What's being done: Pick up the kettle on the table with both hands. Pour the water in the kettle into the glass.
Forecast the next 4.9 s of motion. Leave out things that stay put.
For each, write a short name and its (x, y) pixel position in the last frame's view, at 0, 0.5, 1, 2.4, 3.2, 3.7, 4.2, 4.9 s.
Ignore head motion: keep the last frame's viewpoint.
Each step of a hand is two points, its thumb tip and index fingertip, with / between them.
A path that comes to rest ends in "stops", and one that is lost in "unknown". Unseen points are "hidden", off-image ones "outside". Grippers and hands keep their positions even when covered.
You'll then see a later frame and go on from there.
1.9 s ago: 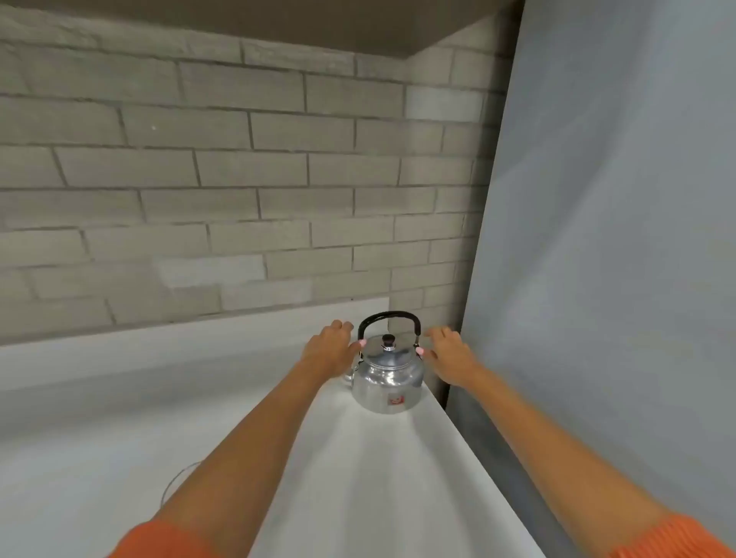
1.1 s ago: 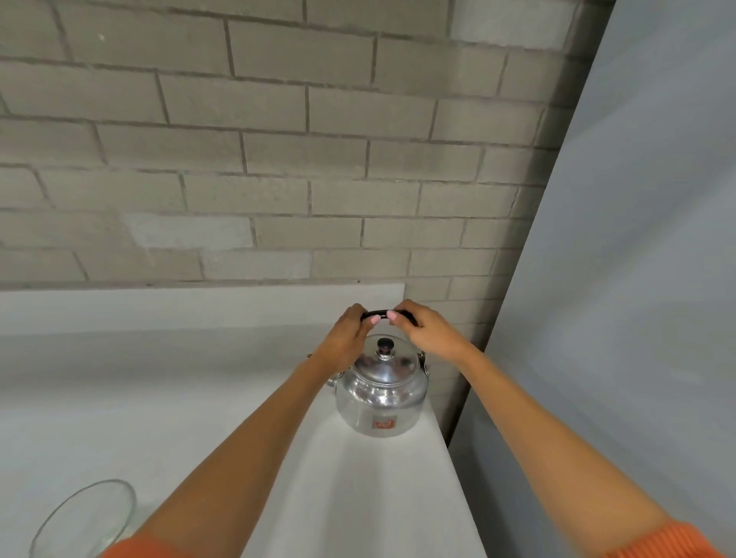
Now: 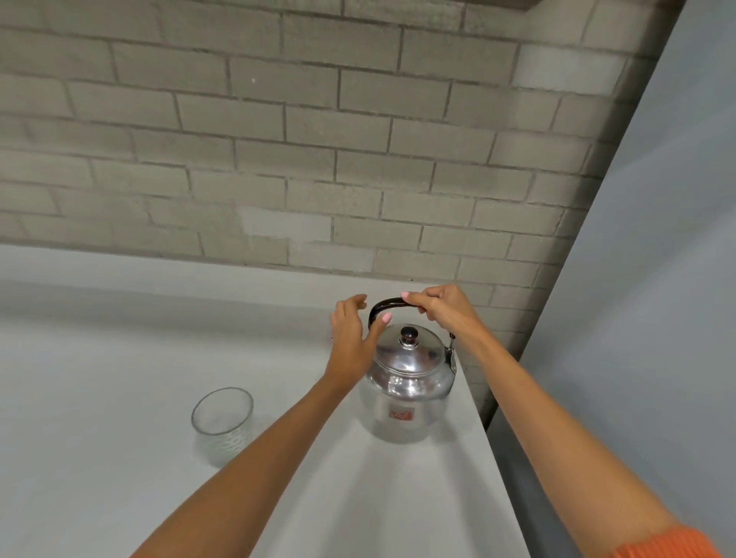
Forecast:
silver metal kettle with black handle: (406, 382) (362, 429) (337, 434) (337, 418) (340, 413) stops
left hand: (389, 314)/(366, 296) (343, 392)/(284, 408) (310, 401)/(319, 414) (301, 393)/(321, 406) (303, 388)/(327, 402) stops
right hand: (401, 291)/(419, 313) (346, 327)/(366, 353) (298, 330)/(323, 353) (274, 326)/(301, 343) (274, 319)/(302, 336) stops

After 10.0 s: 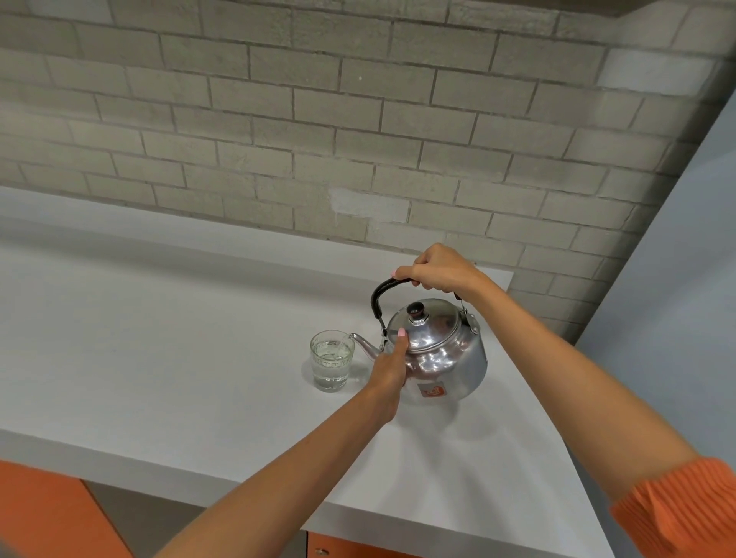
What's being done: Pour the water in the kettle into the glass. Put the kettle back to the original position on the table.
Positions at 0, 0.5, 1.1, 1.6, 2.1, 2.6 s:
silver metal kettle with black handle: (432, 352) (428, 361) (475, 328) (499, 323) stops
left hand: (408, 329)/(421, 345) (408, 331)/(400, 345) (466, 302)/(437, 311) (490, 307)/(455, 306) (484, 315)/(453, 311) (485, 310)/(448, 309)
right hand: (391, 271)/(412, 287) (417, 273)/(438, 292) (482, 245)/(496, 266) (504, 260)/(516, 276) (499, 270)/(509, 285) (502, 268)/(507, 283)

